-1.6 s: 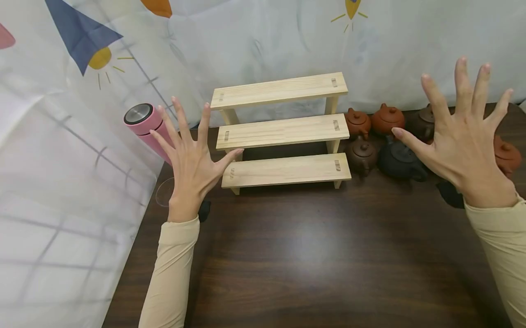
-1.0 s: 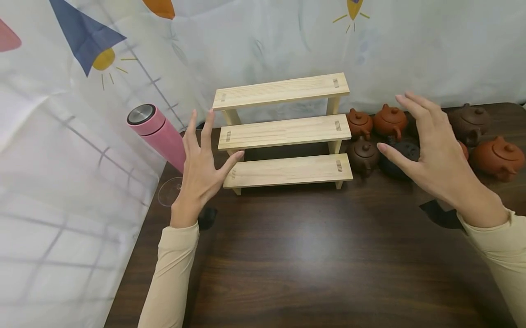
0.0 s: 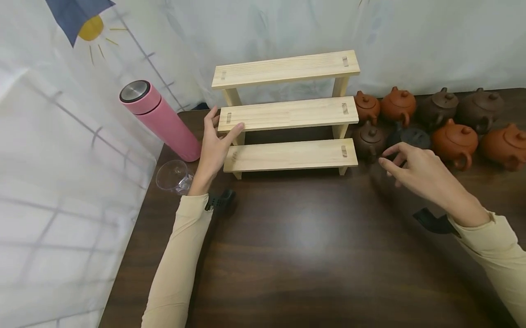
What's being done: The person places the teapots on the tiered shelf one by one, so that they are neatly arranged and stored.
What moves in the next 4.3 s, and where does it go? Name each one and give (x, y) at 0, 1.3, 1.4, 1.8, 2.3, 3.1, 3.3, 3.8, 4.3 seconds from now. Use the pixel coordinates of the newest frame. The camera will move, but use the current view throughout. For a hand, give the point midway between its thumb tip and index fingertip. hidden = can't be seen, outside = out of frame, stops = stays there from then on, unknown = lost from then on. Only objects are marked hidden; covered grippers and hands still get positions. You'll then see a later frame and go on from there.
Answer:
small dark brown clay teapot: (370, 140) (370, 140) (370, 140) (370, 140) (369, 140) (403, 87) (382, 74) (286, 72) (248, 60)
right hand: (375, 159) (362, 155) (362, 155) (360, 155) (365, 157) (419, 109) (401, 94) (300, 85) (253, 70)

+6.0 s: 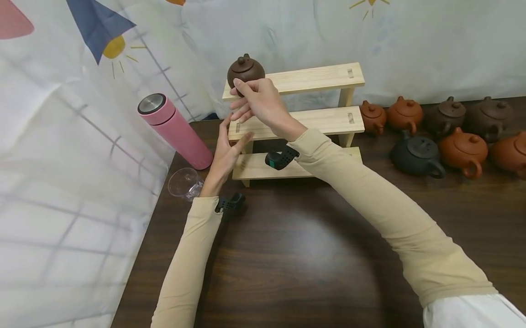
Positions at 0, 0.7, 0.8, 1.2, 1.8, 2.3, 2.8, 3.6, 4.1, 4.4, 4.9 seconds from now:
black clay teapot: (415, 154) (415, 154) (415, 154) (415, 154) (415, 154) (415, 154) (416, 153) (416, 142) (385, 87) (336, 71) (302, 65)
right hand: (223, 84) (281, 139) (292, 146) (381, 147) (442, 163) (422, 172) (423, 172) (429, 166) (405, 111) (353, 89) (310, 76)

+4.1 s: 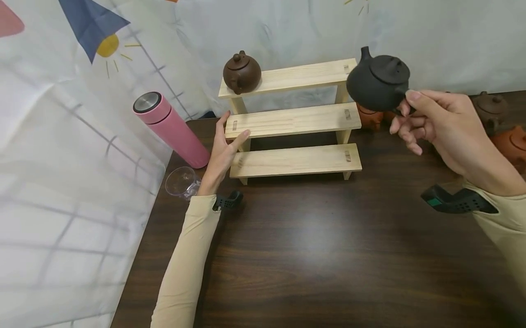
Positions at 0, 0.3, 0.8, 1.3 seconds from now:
black clay teapot: (378, 82) (331, 67) (297, 61) (292, 63)
right hand: (401, 107) (349, 85) (306, 73) (297, 73)

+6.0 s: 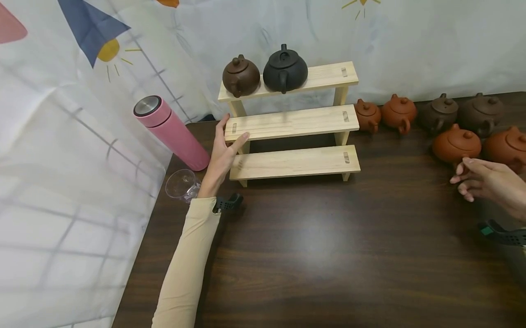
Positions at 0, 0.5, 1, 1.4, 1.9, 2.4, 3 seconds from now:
round red clay teapot: (457, 146) (457, 146) (473, 106) (410, 68) (344, 53) (335, 58) hidden
right hand: (455, 168) (456, 168) (476, 137) (418, 102) (350, 73) (335, 74) unknown

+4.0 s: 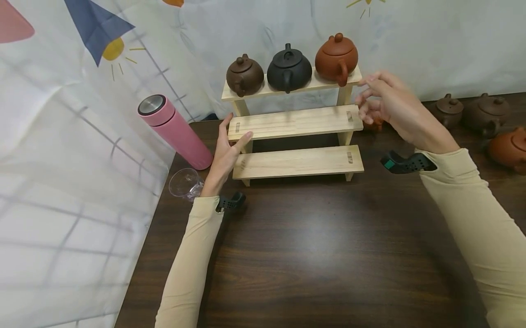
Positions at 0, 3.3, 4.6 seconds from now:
red clay teapot with knobbed lid: (510, 148) (477, 115) (265, 121)
right hand: (356, 79) (497, 145) (268, 131)

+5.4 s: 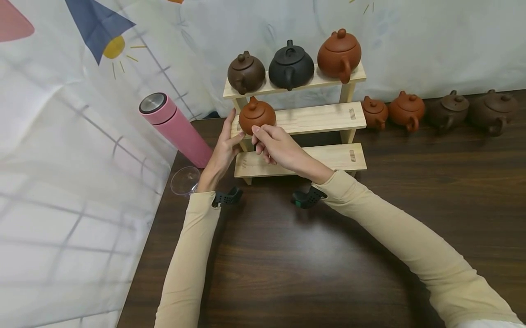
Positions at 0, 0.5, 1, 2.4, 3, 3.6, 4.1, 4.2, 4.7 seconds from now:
squat red clay teapot: (374, 112) (374, 112) (374, 112) (374, 111) (394, 98) (374, 101) (313, 121) (310, 118) (303, 113)
right hand: (244, 136) (251, 133) (337, 130) (367, 122) (395, 111) (398, 122) (328, 131) (321, 127) (306, 128)

